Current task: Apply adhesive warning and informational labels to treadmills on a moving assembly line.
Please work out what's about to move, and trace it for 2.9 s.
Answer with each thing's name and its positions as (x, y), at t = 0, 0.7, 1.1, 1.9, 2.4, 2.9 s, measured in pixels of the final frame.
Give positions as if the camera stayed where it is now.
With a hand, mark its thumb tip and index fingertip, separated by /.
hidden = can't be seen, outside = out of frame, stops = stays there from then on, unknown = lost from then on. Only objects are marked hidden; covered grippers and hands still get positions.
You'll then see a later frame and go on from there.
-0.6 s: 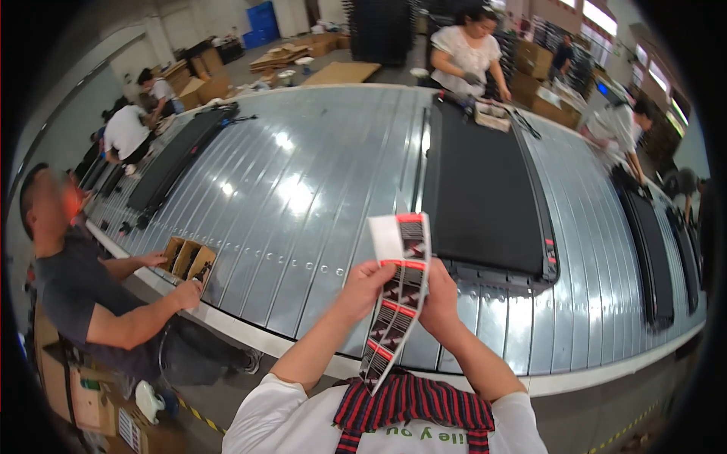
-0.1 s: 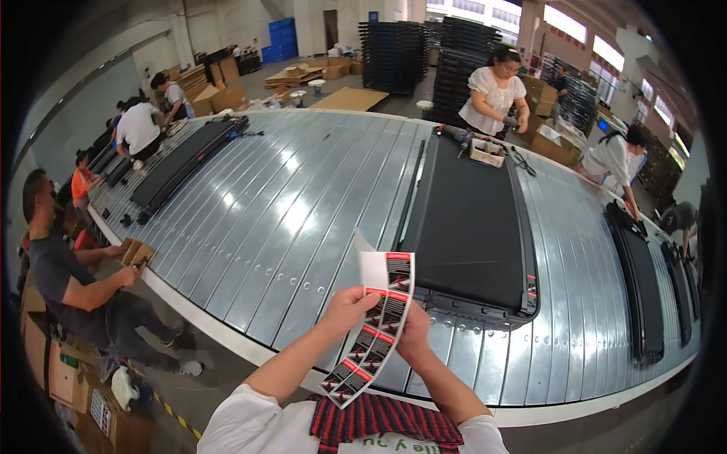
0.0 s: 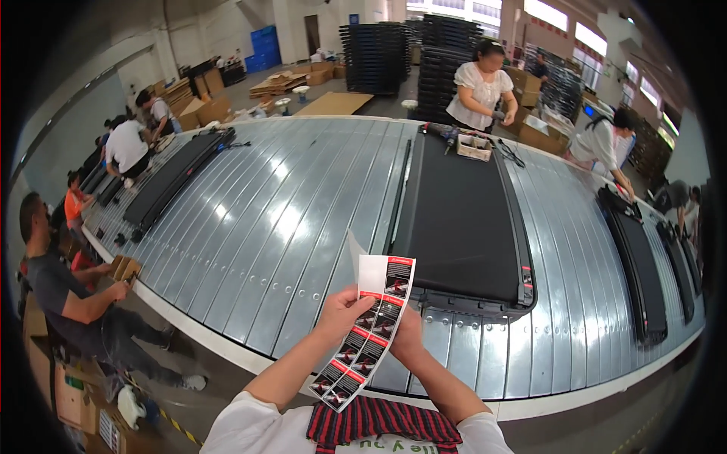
red and black warning label sheets: (369, 327) (348, 312) (334, 280) (361, 324) (356, 310) (362, 323)
small square adhesive label: hidden hidden (394, 291) (352, 306) (441, 258) (454, 253)
left hand: (371, 298)/(377, 297) (351, 284)/(355, 283) (333, 260)/(330, 260) (378, 311)/(379, 297) (359, 289)/(363, 283) (363, 310)/(366, 303)
right hand: (370, 322)/(378, 301) (362, 297)/(365, 287) (407, 289)/(401, 293) (359, 308)/(355, 300) (415, 301)/(445, 267) (421, 302)/(455, 260)

